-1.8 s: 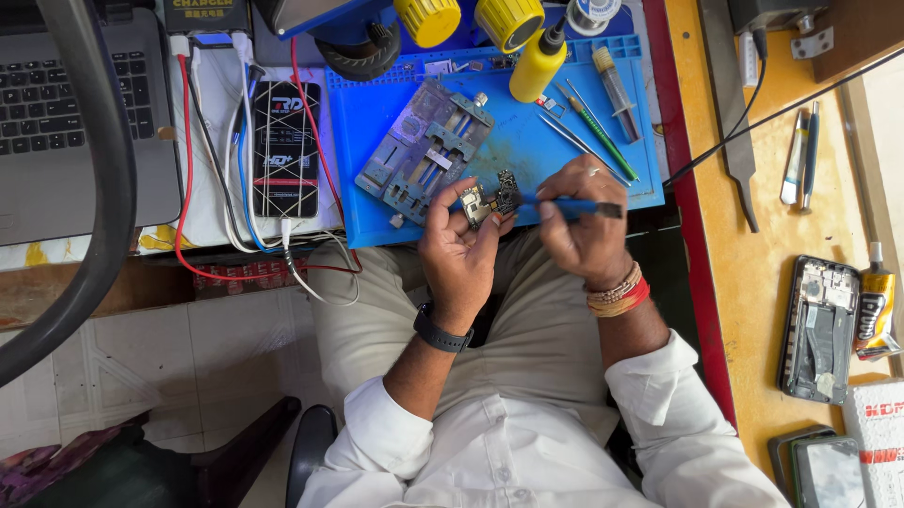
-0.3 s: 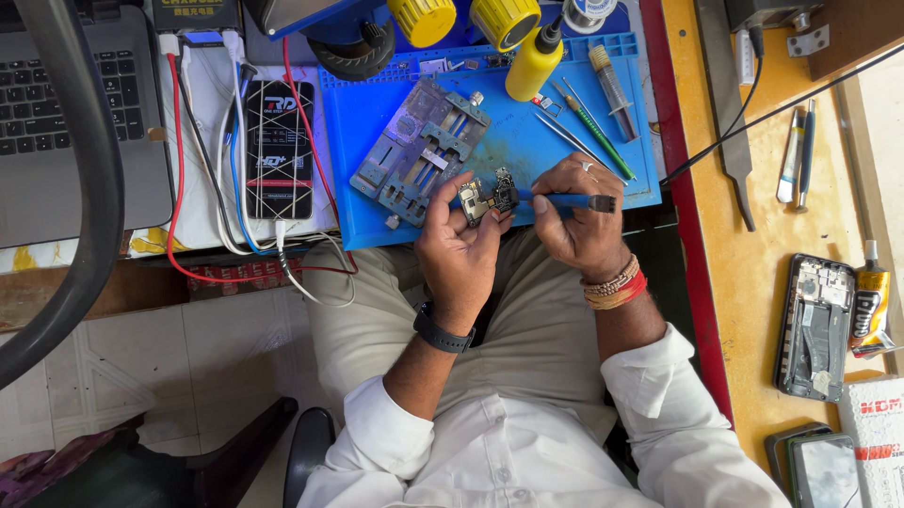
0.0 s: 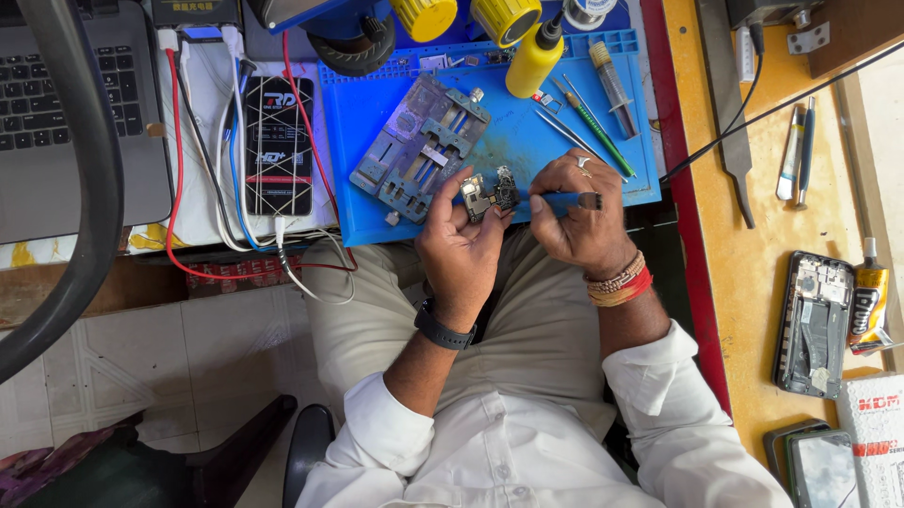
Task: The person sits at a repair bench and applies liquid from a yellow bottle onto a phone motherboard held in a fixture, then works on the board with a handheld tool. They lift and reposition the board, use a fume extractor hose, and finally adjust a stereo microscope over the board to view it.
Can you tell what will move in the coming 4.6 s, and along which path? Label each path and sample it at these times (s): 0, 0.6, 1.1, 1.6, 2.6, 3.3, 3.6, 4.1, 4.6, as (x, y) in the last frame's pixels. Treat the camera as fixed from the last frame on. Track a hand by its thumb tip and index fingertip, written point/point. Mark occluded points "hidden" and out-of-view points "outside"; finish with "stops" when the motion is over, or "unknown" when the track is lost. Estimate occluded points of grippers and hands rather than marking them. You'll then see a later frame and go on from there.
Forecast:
blue double-ended brush: (559, 199) (556, 191) (558, 193) (598, 196) (610, 193) (578, 194) (577, 199) (575, 204) (585, 197)
right hand: (535, 198)/(544, 191) (531, 194)/(542, 185) (534, 193)/(544, 185) (572, 182)/(578, 184) (588, 194)/(589, 180) (548, 193)/(552, 184) (550, 193)/(553, 188) (545, 198)/(551, 194) (552, 190)/(557, 185)

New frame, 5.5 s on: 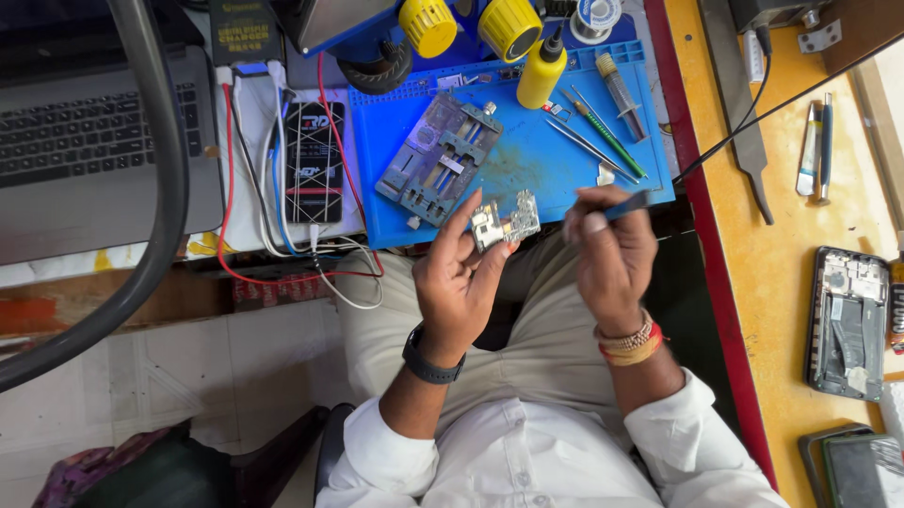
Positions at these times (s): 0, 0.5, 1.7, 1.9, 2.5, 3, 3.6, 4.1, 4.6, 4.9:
phone motherboard: (504, 223) (542, 346) (480, 175) (478, 165) (480, 176) (454, 195) (444, 200) (463, 201) (532, 176) (523, 181)
blue double-ended brush: (619, 209) (656, 341) (663, 183) (658, 164) (602, 83) outside outside outside (623, 78) (596, 105)
yellow squeeze bottle: (541, 72) (541, 72) (541, 72) (541, 72) (543, 75) (596, 43) outside outside outside outside
grey circuit board holder fixture: (439, 158) (439, 158) (439, 158) (439, 158) (439, 158) (439, 158) (439, 158) (439, 158) (439, 158) (448, 139)
left hand: (505, 246)/(475, 192) (553, 386)/(508, 306) (487, 209)/(460, 155) (484, 205)/(458, 149) (486, 212)/(449, 160) (467, 221)/(430, 177) (464, 228)/(421, 185) (488, 227)/(447, 185) (541, 196)/(508, 154) (502, 188)/(453, 132)
right hand: (587, 220)/(584, 192) (577, 366)/(583, 270) (594, 165)/(629, 126) (593, 148)/(629, 113) (534, 99)/(583, 44) (579, 56)/(621, 17) outside outside (631, 92)/(639, 79) (608, 118)/(619, 114)

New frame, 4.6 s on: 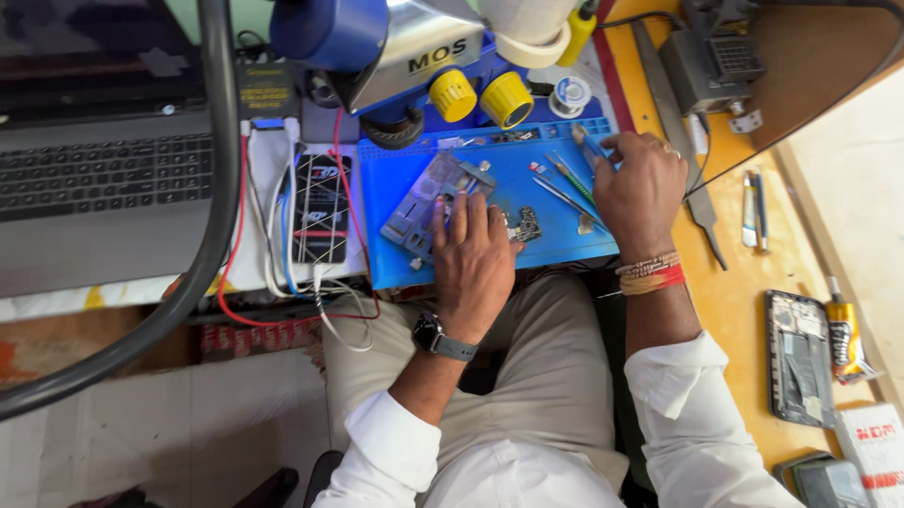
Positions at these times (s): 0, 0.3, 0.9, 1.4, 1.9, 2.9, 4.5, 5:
blue double-ended brush: (593, 147) (571, 168) (582, 178) stops
grey circuit board holder fixture: (435, 202) (449, 190) (451, 198) (573, 238) (669, 139) hidden hidden hidden
left hand: (525, 245)/(496, 207) (490, 237)/(448, 187) (462, 235)/(422, 183) (540, 273)/(545, 241) (577, 255)/(581, 193) (412, 387)/(391, 355) (406, 391)/(402, 370) (404, 384)/(402, 374)
right hand: (600, 159)/(606, 149) (581, 180)/(590, 177) (539, 201)/(553, 190) (596, 212)/(593, 203) (717, 138)/(722, 137) (560, 12)/(570, 4) unknown

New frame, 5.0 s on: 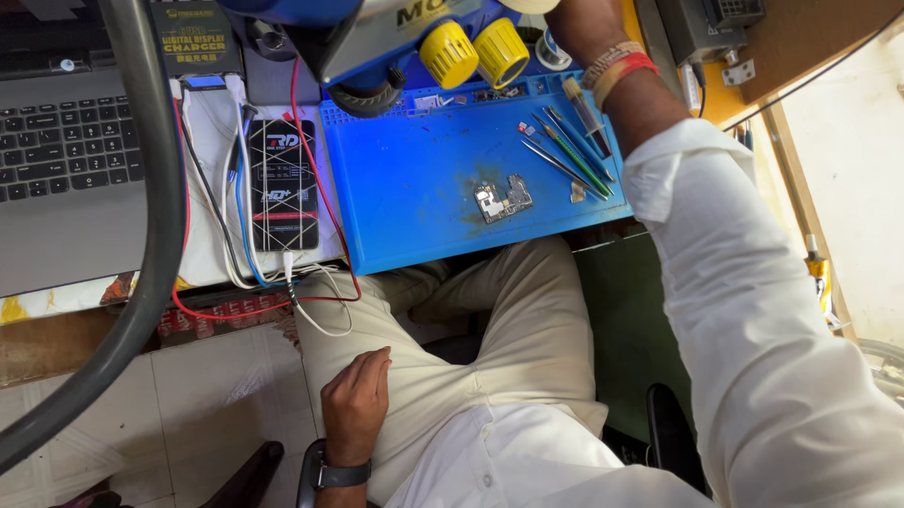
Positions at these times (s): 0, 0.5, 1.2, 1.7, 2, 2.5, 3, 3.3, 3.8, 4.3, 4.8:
phone motherboard: (503, 200) (503, 200) (491, 190) (486, 196) (476, 200) (454, 207) (447, 204) stops
hot air gun with black hose: (165, 205) (165, 205) (200, 33) outside outside outside (171, 40) (266, 277) (643, 411) hidden (557, 131)
left hand: (388, 359)/(385, 349) (429, 314)/(426, 310) outside outside outside outside unknown
right hand: outside (747, 2)/outside (494, 197)/(493, 133) (480, 215)/(477, 144) (468, 219)/(465, 147) (448, 219)/(442, 150) (482, 201)/(512, 143) (596, 242)/(569, 192) (598, 258)/(512, 244) (599, 266)/(511, 256) (445, 303)/(450, 301)

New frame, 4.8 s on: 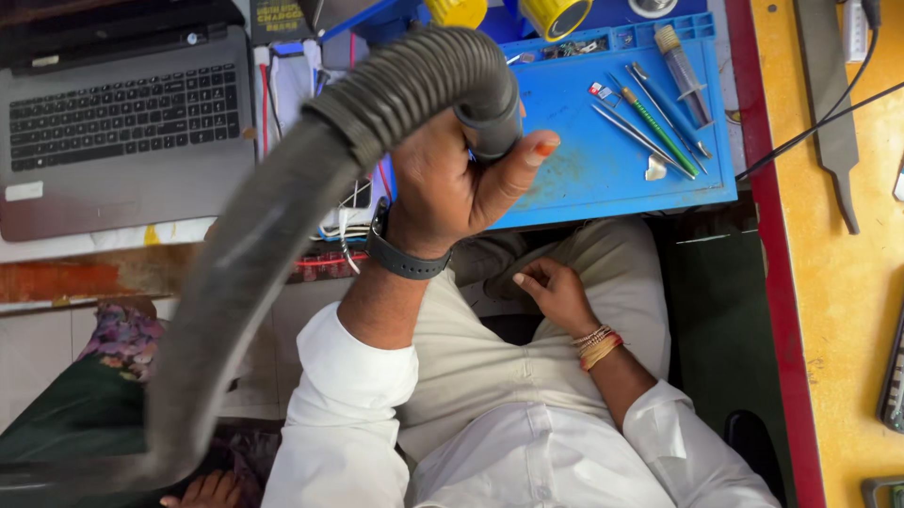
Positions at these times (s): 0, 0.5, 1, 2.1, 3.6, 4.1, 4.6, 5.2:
hot air gun with black hose: (445, 71) (456, 97) (443, 100) (456, 95) (450, 110) (450, 85) (457, 76) (450, 81)
left hand: (551, 141)/(511, 120) (542, 134)/(508, 120) (536, 134)/(502, 132) (531, 122)/(485, 85) (537, 140)/(504, 135) (542, 125)/(509, 123) (540, 106)/(505, 103) (532, 124)/(493, 131)

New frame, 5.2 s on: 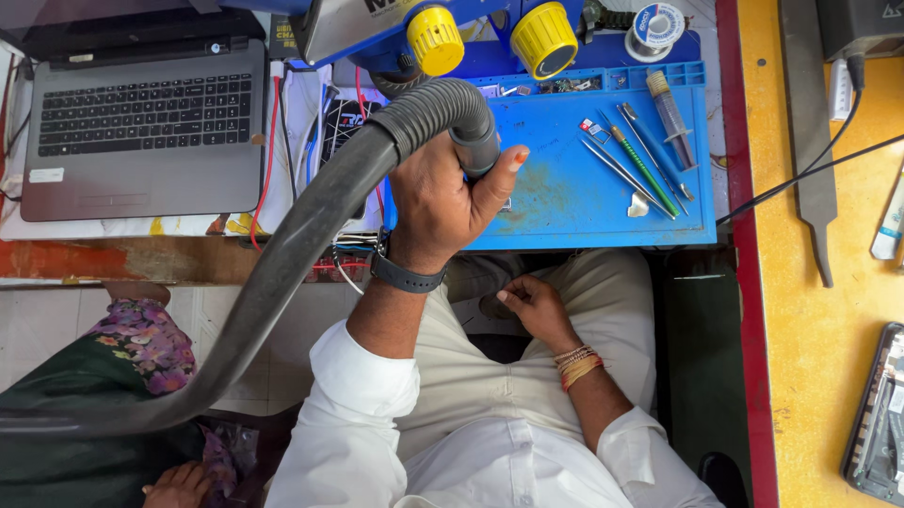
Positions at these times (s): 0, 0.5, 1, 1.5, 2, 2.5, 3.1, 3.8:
phone motherboard: (498, 200) (498, 200) (498, 200) (485, 188) (530, 197) (532, 204) stops
hot air gun with black hose: (445, 107) (441, 148) (240, 300) (206, 336) (303, 308) (427, 196) (474, 154) (463, 148)
left hand: (520, 154)/(483, 157) (519, 152)/(484, 152) (286, 316)/(249, 242) (222, 375)/(208, 290) (359, 326)/(324, 250) (528, 219)/(496, 195) (551, 190)/(508, 160) (539, 173)/(496, 159)
right hand: (500, 294)/(506, 293) (502, 294)/(508, 293) (471, 307)/(476, 300) (484, 203)/(461, 155) (563, 220)/(559, 169) (567, 216)/(568, 165) (539, 288)/(535, 284) (516, 288)/(516, 283)

